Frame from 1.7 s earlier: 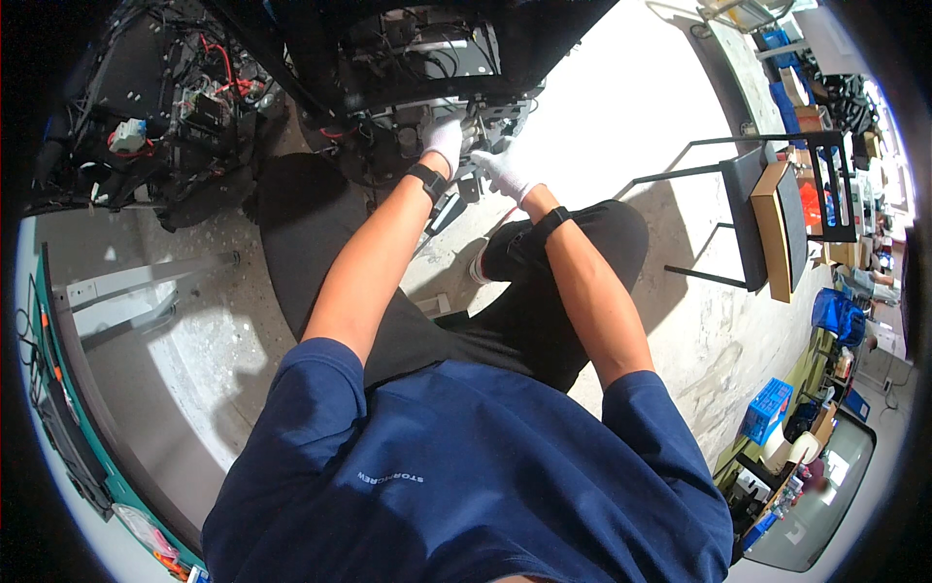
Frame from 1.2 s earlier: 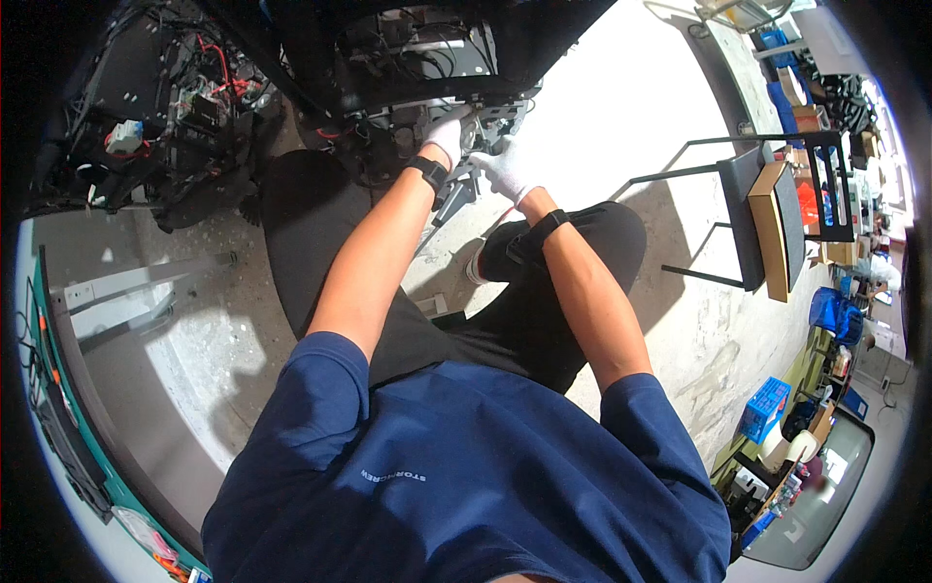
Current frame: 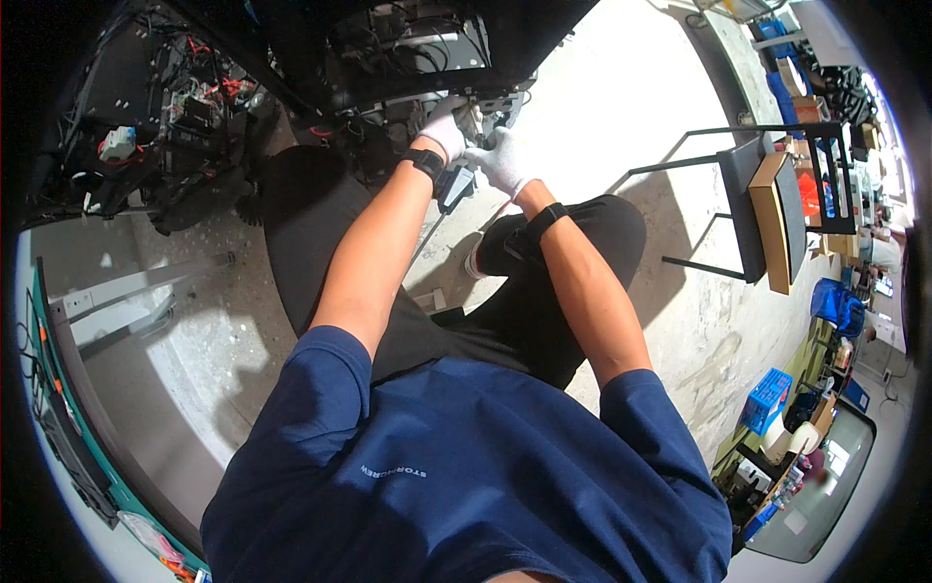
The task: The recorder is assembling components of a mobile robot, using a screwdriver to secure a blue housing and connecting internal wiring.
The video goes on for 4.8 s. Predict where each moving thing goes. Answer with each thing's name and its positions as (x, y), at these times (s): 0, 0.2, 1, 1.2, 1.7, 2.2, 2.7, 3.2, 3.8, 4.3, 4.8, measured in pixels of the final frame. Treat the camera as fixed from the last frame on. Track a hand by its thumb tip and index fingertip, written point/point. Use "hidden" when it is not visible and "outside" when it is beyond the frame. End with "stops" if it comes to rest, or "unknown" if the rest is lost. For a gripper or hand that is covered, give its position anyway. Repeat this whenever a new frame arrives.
black-handled screwdriver: (481, 137) (480, 137) (477, 139) (478, 140) (456, 133) hidden hidden hidden hidden (369, 121) (400, 113)
left hand: (460, 95)/(467, 97) (461, 96)/(468, 99) (457, 100)/(464, 103) (455, 96)/(464, 100) (392, 76)/(397, 69) (226, 505)/(213, 497) outside outside (116, 479)/(105, 469) (99, 467)/(99, 474) (120, 177)/(123, 152)
right hand: (460, 153)/(484, 152) (461, 151)/(483, 152) (460, 155)/(480, 158) (461, 155)/(481, 159) (445, 151)/(460, 137) (346, 133)/(346, 112) (306, 162)/(304, 146) (326, 142)/(328, 125) (353, 149)/(353, 125) (376, 139)/(385, 119) (412, 128)/(416, 108)

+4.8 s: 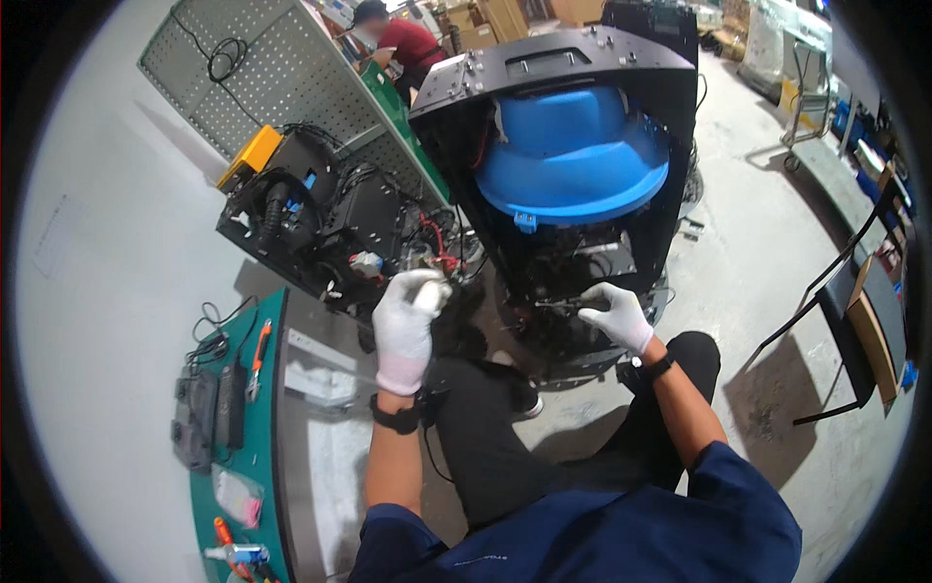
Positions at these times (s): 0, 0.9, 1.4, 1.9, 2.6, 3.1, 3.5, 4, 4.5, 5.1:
black-handled screwdriver: (577, 303) (653, 147) (573, 75) (577, 67) (549, 80) (545, 79) (546, 82) (550, 87) (546, 81) (534, 89)
left hand: (437, 283)/(438, 273) (539, 142)/(528, 135) (551, 146)/(539, 137) (547, 148)/(539, 139) (561, 168)/(536, 135) (565, 169)/(542, 134) (569, 169)/(548, 134) (541, 154)/(532, 127) (540, 90)/(515, 73) (552, 96)/(514, 77)
right hand: (583, 313)/(586, 300) (672, 138)/(679, 110) (592, 58)/(609, 28) (590, 47)/(605, 23) (535, 64)/(522, 26) (530, 64)/(513, 24) (533, 63)/(511, 26) (523, 49)/(530, 44) (508, 48)/(512, 41) (513, 46)/(504, 49)

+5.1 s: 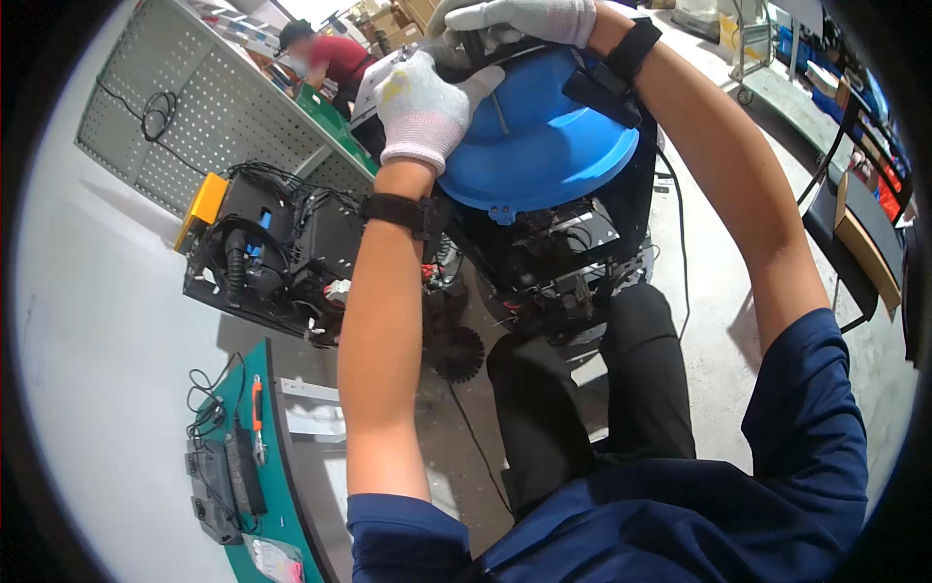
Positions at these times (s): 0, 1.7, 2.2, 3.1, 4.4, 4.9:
black-handled screwdriver: (481, 69) (486, 56) stops
left hand: (501, 72)/(455, 62) (514, 58)/(465, 60) (522, 56)/(464, 60) (513, 56)/(467, 61) (521, 52)/(468, 55) (518, 60)/(469, 62)
right hand: (450, 26)/(439, 33) (448, 9)/(446, 22) (457, 4)/(463, 27) (457, 24)/(466, 29) outside/(465, 24) outside/(457, 25)

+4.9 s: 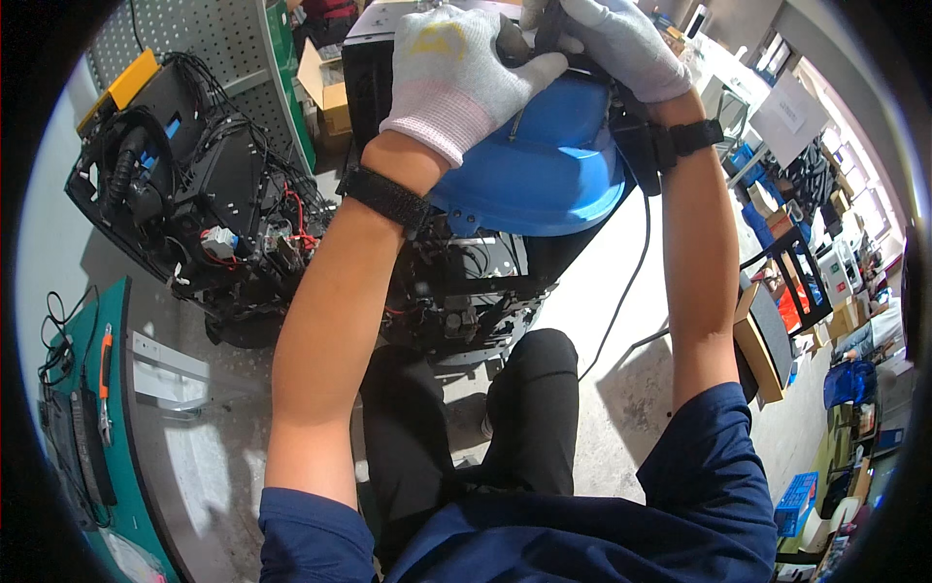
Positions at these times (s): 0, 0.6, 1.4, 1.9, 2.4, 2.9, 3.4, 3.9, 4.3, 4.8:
left hand: (566, 73)/(510, 46) (543, 91)/(506, 68) (534, 88)/(501, 76) (539, 99)/(497, 83) (542, 94)/(503, 72) (538, 90)/(508, 75) (549, 96)/(510, 68) (541, 92)/(509, 75) stops
right hand: outside/(528, 6) outside/(537, 19) outside outside/(558, 19) outside outside/(530, 1) (556, 5)/(559, 17) (554, 6)/(521, 2) (551, 19)/(525, 20) (553, 9)/(533, 20)

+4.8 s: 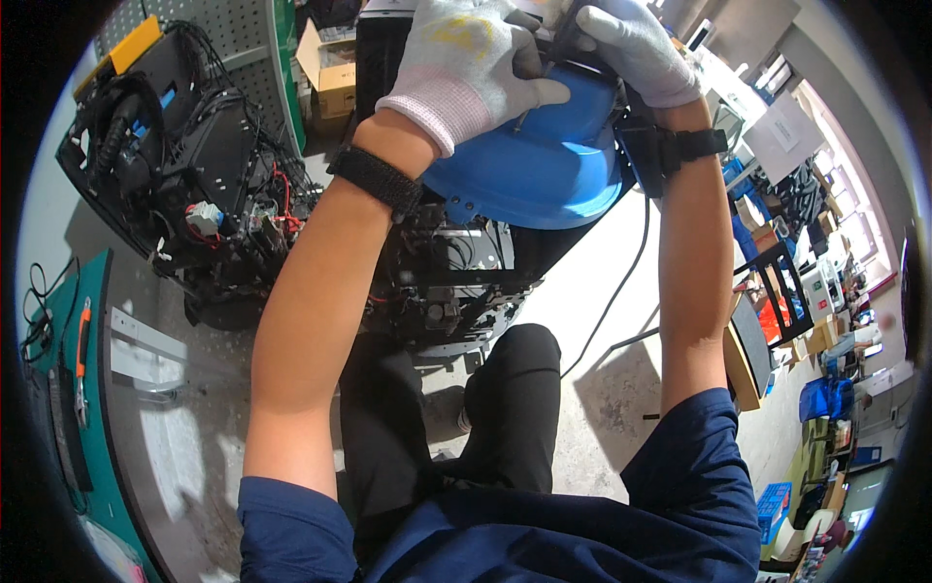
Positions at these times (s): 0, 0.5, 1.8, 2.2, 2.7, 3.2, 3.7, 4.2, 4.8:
right hand: (574, 6)/(551, 16) outside/(550, 1) outside (564, 13)/(553, 16) (574, 9)/(543, 14) (577, 1)/outside (574, 8)/(552, 16) (580, 0)/outside outside/(553, 2)

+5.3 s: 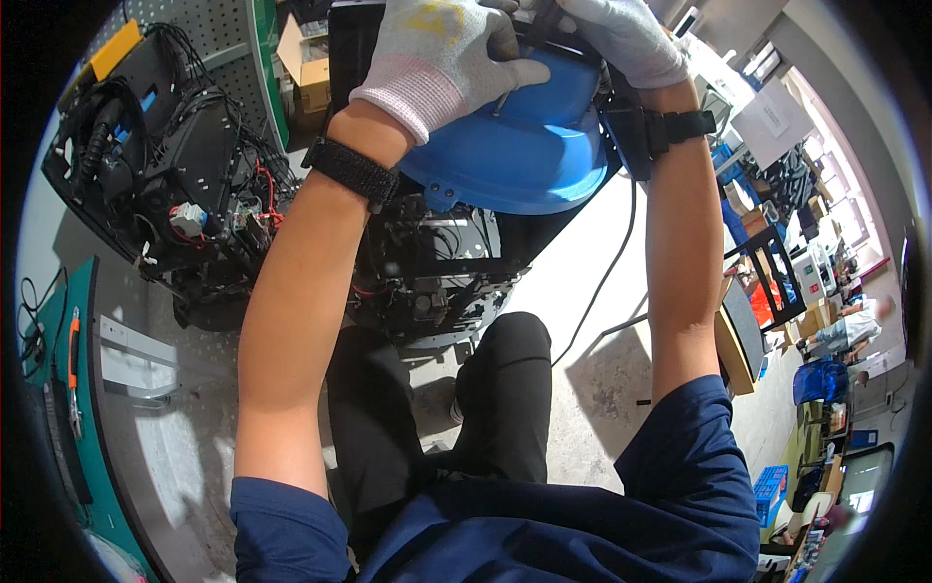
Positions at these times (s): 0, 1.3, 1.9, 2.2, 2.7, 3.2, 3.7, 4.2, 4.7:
right hand: outside outside outside outside outside/(543, 1) outside outside outside outside

